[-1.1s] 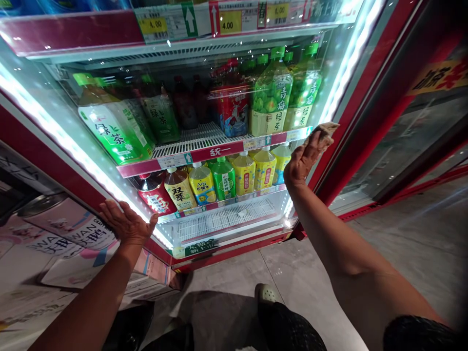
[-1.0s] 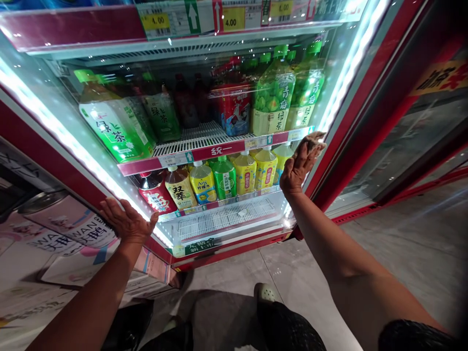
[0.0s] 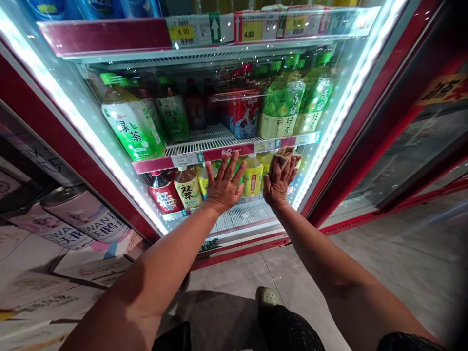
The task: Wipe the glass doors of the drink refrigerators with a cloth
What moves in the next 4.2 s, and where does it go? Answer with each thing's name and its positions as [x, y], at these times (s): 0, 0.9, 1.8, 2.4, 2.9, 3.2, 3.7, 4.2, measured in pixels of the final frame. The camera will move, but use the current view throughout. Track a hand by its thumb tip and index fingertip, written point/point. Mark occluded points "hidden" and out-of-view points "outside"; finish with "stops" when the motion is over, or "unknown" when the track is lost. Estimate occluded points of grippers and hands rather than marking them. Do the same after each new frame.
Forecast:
beige cleaning cloth: [287, 161] [285, 159] [261, 166] [246, 172] [224, 180] [201, 194] [183, 196] [165, 197]
left hand: [239, 186]/[245, 162] [246, 191]/[242, 160] [219, 195]/[217, 168] [202, 207]/[194, 183] [187, 211]/[176, 185] [179, 210]/[171, 185] [149, 210]/[142, 193] [133, 215]/[115, 198]
right hand: [267, 173]/[276, 156] [260, 175]/[271, 158] [243, 181]/[243, 166] [231, 189]/[230, 175] [214, 196]/[208, 182] [197, 206]/[186, 196] [180, 211]/[165, 204] [163, 213]/[145, 206]

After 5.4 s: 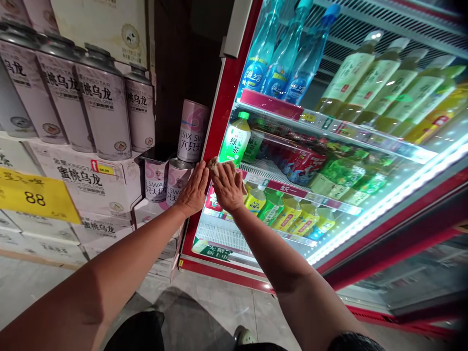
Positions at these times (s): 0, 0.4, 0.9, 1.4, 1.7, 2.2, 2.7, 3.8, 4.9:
beige cleaning cloth: [222, 173] [237, 177] [264, 180] [281, 192] [276, 195] [293, 203] [310, 208] [358, 222] [390, 224]
left hand: [203, 187]/[209, 169] [228, 187]/[226, 164] [230, 187]/[235, 166] [230, 188]/[232, 166] [230, 189]/[231, 166] [230, 190]/[231, 165] [230, 191]/[230, 165] [232, 190]/[230, 165] [231, 191]/[226, 165]
right hand: [214, 186]/[209, 172] [228, 189]/[224, 175] [252, 193]/[250, 180] [264, 201]/[265, 188] [265, 205]/[265, 193] [279, 211]/[282, 198] [292, 213]/[298, 202] [335, 220]/[347, 212] [367, 220]/[381, 215]

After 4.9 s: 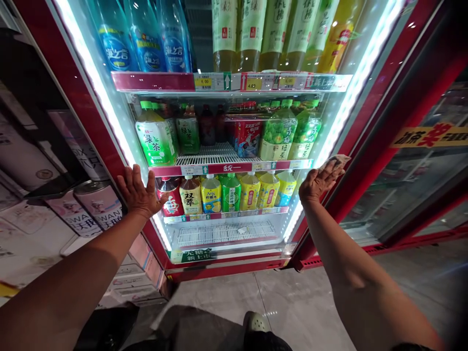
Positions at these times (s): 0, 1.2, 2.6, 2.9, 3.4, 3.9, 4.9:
beige cleaning cloth: [333, 166] [283, 158] [215, 165] [210, 168] [181, 169] [164, 172] [138, 172]
left hand: [171, 193]/[152, 169] [173, 194]/[156, 170] [174, 194]/[159, 170] [174, 193]/[157, 171] [174, 193]/[157, 171] [165, 198]/[151, 174] [120, 193]/[84, 172]
right hand: [313, 170]/[326, 160] [265, 171]/[277, 154] [204, 184]/[202, 168] [200, 186]/[193, 171] [178, 188]/[165, 174] [162, 188]/[146, 175] [127, 186]/[109, 175]

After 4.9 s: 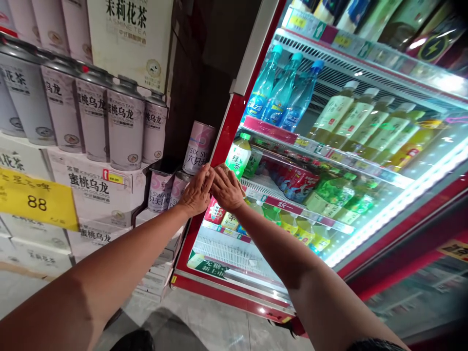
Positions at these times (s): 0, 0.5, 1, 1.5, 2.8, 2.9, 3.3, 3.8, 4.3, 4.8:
beige cleaning cloth: [225, 180] [235, 172] [243, 174] [258, 187] [307, 195] [295, 197] [328, 201] [342, 208] [351, 212] [367, 215]
left hand: [207, 191]/[213, 173] [228, 189]/[223, 162] [237, 179]/[232, 152] [234, 178]/[231, 154] [233, 178]/[230, 154] [234, 178]/[230, 154] [240, 184]/[244, 163] [289, 207]/[310, 196] stops
right hand: [212, 187]/[205, 174] [219, 179]/[215, 163] [234, 185]/[231, 169] [248, 197]/[246, 182] [285, 203]/[294, 190] [280, 207]/[285, 192] [303, 208]/[314, 196] [317, 211]/[331, 201] [325, 216]/[337, 205] [339, 216]/[355, 207]

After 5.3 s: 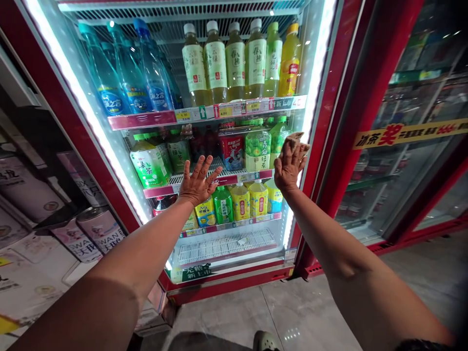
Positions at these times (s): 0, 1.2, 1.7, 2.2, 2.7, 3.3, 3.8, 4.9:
beige cleaning cloth: [295, 149] [316, 136] [309, 135] [290, 133] [271, 135] [235, 151] [214, 155] [181, 156]
left hand: [215, 183]/[222, 167] [215, 184]/[222, 167] [215, 184]/[222, 167] [215, 184]/[221, 165] [216, 184]/[216, 161] [216, 185]/[215, 161] [221, 192]/[214, 165] [147, 187]/[120, 165]
right hand: [277, 162]/[286, 146] [295, 145]/[307, 133] [286, 147]/[298, 132] [269, 149]/[279, 131] [252, 155]/[259, 137] [225, 169]/[226, 151] [209, 175]/[207, 157] [177, 179]/[169, 163]

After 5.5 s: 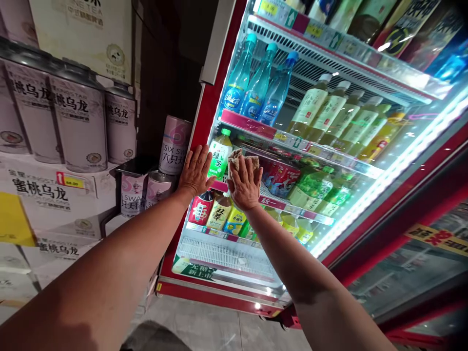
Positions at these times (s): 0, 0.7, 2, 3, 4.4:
beige cleaning cloth: [242, 165] [224, 163] [203, 140] [233, 146] [301, 158]
left hand: [215, 176]/[212, 151] [208, 173]/[209, 151] [191, 174]/[186, 150] [219, 159]/[210, 133] [219, 162]/[215, 139]
right hand: [228, 180]/[229, 163] [214, 178]/[208, 160] [194, 159]/[188, 140] [220, 162]/[220, 142] [278, 171]/[288, 154]

